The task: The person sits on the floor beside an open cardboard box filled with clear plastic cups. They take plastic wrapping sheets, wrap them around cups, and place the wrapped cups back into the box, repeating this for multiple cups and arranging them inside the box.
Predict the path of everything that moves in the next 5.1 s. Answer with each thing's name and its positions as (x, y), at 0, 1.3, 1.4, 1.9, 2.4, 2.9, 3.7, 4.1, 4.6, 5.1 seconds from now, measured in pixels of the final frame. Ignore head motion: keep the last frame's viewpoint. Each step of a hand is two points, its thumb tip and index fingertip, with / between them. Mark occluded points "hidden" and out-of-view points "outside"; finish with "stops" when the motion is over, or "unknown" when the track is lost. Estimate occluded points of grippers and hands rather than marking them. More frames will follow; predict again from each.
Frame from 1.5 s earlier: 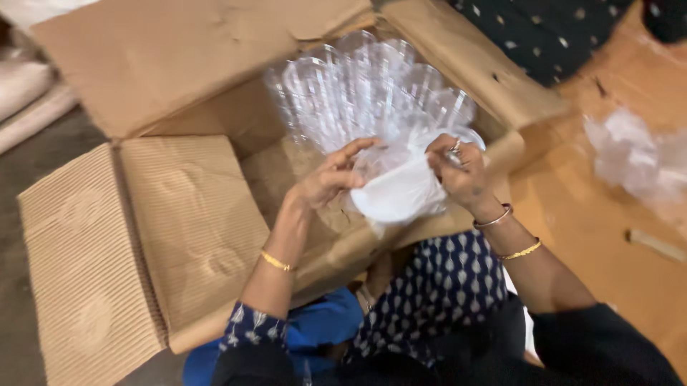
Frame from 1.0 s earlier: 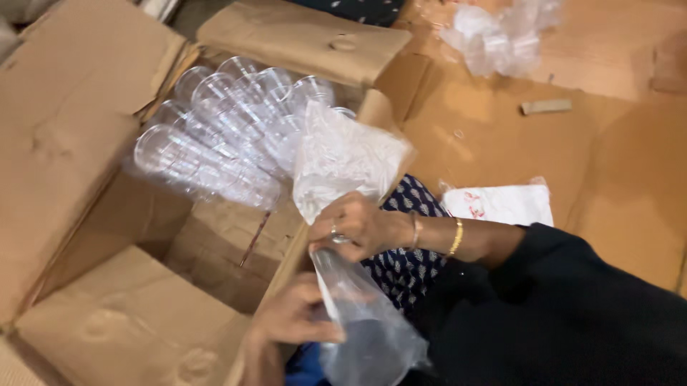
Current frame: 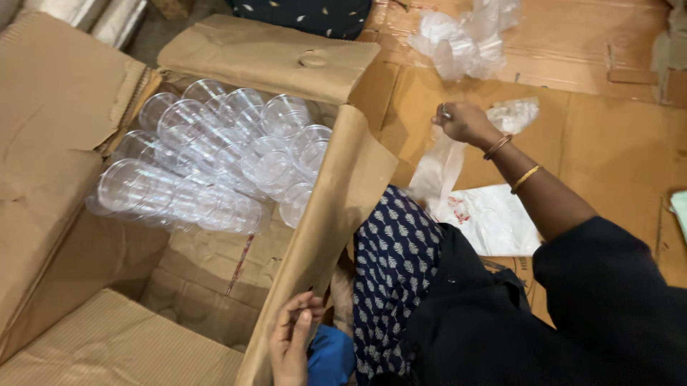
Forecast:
thin clear plastic bag: (451, 150) (358, 270) (349, 265) (356, 275) (343, 271) (343, 254) (349, 258) (356, 259) (358, 275) (354, 267)
left hand: (306, 313)/(308, 295) (352, 286)/(333, 266) (341, 284)/(333, 271) (320, 291)/(317, 285) (324, 293)/(308, 283) (336, 287)/(331, 279) (338, 284)/(325, 275) (339, 285)/(335, 285) stops
right hand: (436, 121)/(442, 121) (349, 263)/(336, 249) (352, 268)/(335, 235) (348, 255)/(343, 246) (352, 250)/(343, 245) (348, 254)/(339, 243) (346, 259)/(346, 244) (343, 265)/(342, 258) (350, 258)/(351, 249) (351, 264)/(355, 242)

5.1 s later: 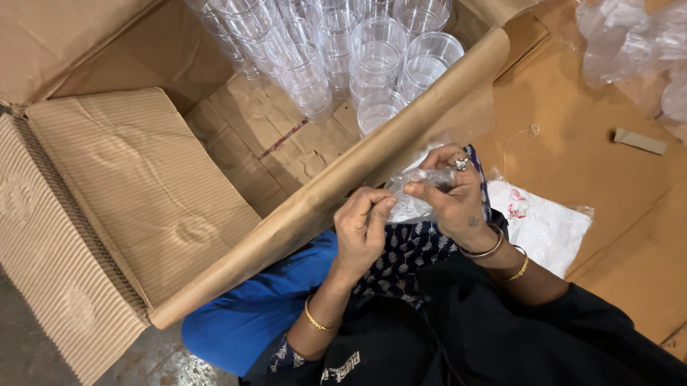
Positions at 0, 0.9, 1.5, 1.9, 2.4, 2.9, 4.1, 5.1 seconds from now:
thin clear plastic bag: (413, 193) (419, 183) (407, 195) (396, 184) (387, 94) (387, 74) (399, 158) (571, 140)
left hand: (390, 198)/(389, 199) (390, 203)/(390, 206) (362, 191)/(378, 195) (353, 161)/(354, 167) (347, 55)/(338, 53) (364, 56)/(349, 53) (331, 134)/(365, 107) (419, 219)/(431, 199)
right hand: (409, 189)/(426, 172) (429, 157)/(418, 170) (432, 145)/(420, 161) (428, 166)/(453, 180) (404, 43)/(410, 39) (397, 43)/(401, 37) (465, 166)/(462, 144) (608, 114)/(614, 103)

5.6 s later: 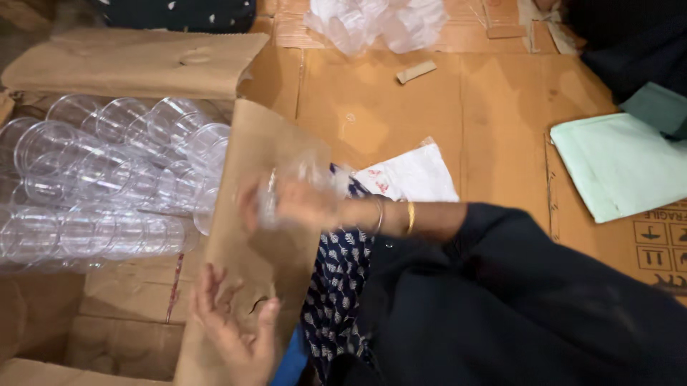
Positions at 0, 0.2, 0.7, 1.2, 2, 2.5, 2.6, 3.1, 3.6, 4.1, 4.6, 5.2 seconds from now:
thin clear plastic bag: (295, 193) (258, 252) (233, 252) (242, 253) (240, 264) (253, 253) (273, 270) (288, 264) (246, 151) (225, 164) (260, 190) (308, 222)
left hand: (268, 304)/(207, 281) (250, 291)/(231, 280) (249, 285)/(221, 274) (244, 277)/(229, 265) (240, 287)/(238, 290) (251, 287)/(240, 286) (258, 291)/(248, 293) (257, 288)/(252, 279) (203, 156)/(200, 160) (194, 171)/(169, 174) (203, 195)/(198, 184) (244, 209)/(244, 205)
right hand: (266, 215)/(247, 215) (261, 273)/(226, 272) (250, 261)/(202, 201) (249, 264)/(212, 212) (253, 260)/(219, 211) (265, 249)/(262, 247) (265, 247)/(265, 244) (299, 224)/(319, 201) (208, 119)/(220, 116) (207, 129)/(217, 126) (226, 139)/(238, 147) (281, 159)/(278, 161)

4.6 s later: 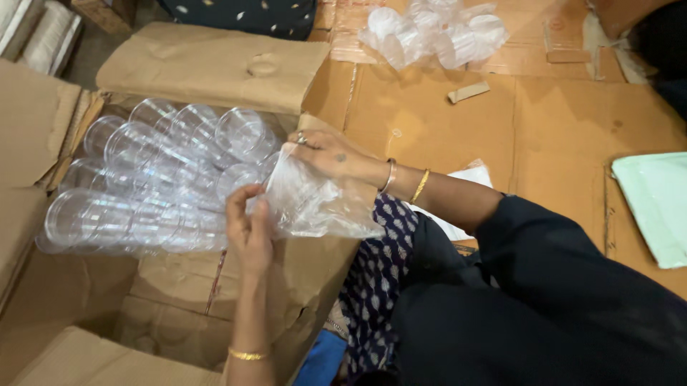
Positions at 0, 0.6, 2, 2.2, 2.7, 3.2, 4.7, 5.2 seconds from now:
thin clear plastic bag: (311, 200) (354, 236) hidden hidden hidden hidden hidden hidden
short stack of clear cups: hidden hidden (178, 223) (188, 217) (180, 221) (182, 212) (209, 195) (209, 195)
clear cup stack with white label: (269, 171) (269, 171) (262, 124) (251, 143) (244, 155) (256, 143) (242, 120) (241, 125)
left hand: (260, 201)/(256, 189) (296, 219)/(297, 214) (171, 217)/(177, 220) (193, 210)/(173, 220) (182, 209)/(155, 205) (235, 203)/(186, 190) (300, 208)/(284, 186) (233, 217)/(206, 198)
right hand: (286, 149)/(294, 156) (332, 170)/(328, 172) (262, 121)/(284, 95) (245, 139)/(247, 87) (264, 174)/(226, 151) (302, 169)/(278, 139) (248, 139)/(238, 99) (260, 143)/(232, 104)

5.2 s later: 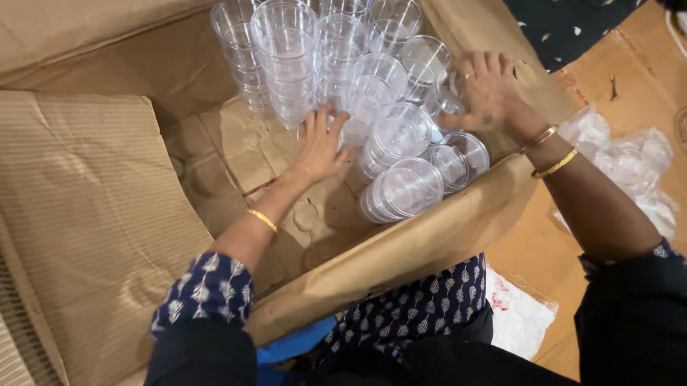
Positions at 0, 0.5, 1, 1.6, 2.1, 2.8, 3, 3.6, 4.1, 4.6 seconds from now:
short stack of clear cups: (397, 136) (397, 136) (397, 136) (397, 136) (397, 136) (408, 116) (420, 119) (411, 117) stops
clear plastic cup: (423, 64) (423, 64) (423, 64) (419, 67) (428, 64) (428, 64) (428, 64) (417, 64) (443, 47) (474, 85)
small clear plastic cup: (320, 131) (324, 145) (323, 144) (326, 142) (323, 149) hidden hidden hidden hidden hidden
left hand: (349, 152)/(348, 116) (334, 168)/(334, 120) (430, 211)/(445, 149) (335, 156)/(331, 116) (325, 173)/(332, 133) (412, 137)/(404, 83) (423, 119)/(417, 88) (352, 115)/(378, 87) (351, 133)/(384, 87) (335, 143)/(356, 87)
right hand: (439, 125)/(453, 73) (365, 113)/(374, 52) (469, 146)/(503, 72) (413, 67)/(421, 21) (438, 160)/(436, 103) (446, 191)/(440, 154) (457, 187)/(440, 164) (412, 96)/(404, 37) (442, 75)/outside (448, 109)/(454, 54)

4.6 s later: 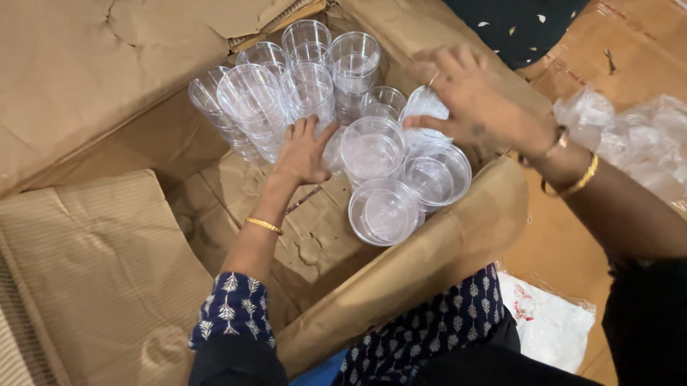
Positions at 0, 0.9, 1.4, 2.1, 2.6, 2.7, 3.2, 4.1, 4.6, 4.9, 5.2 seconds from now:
short stack of clear cups: (372, 150) (372, 150) (370, 120) (377, 124) (369, 130) (369, 130) (369, 130) hidden hidden hidden hidden
tall stack of clear cups: (309, 94) (309, 94) (309, 94) (309, 94) (309, 94) (309, 94) (309, 94) (319, 94) (323, 94) (322, 102) (329, 102)
clear plastic cup: (432, 105) (472, 138) hidden hidden hidden hidden hidden hidden hidden hidden hidden
left hand: (325, 177)/(334, 121) (317, 163)/(293, 99) (388, 153)/(372, 86) (392, 153)/(378, 96) (308, 116)/(273, 88) (265, 106)/(216, 87) (249, 99)/(192, 87) (339, 109)/(319, 59) (342, 129)/(324, 64) (346, 127)/(320, 70) (328, 104)/(304, 87)
right hand: (414, 131)/(410, 79) (390, 194)/(378, 143) (400, 105)/(412, 72) (410, 135)/(408, 92) (408, 108)/(418, 78) (417, 103)/(428, 67) (264, 176)/(273, 118) (313, 185)/(314, 169) (352, 132)/(342, 37) (349, 125)/(345, 40) (359, 138)/(354, 64)

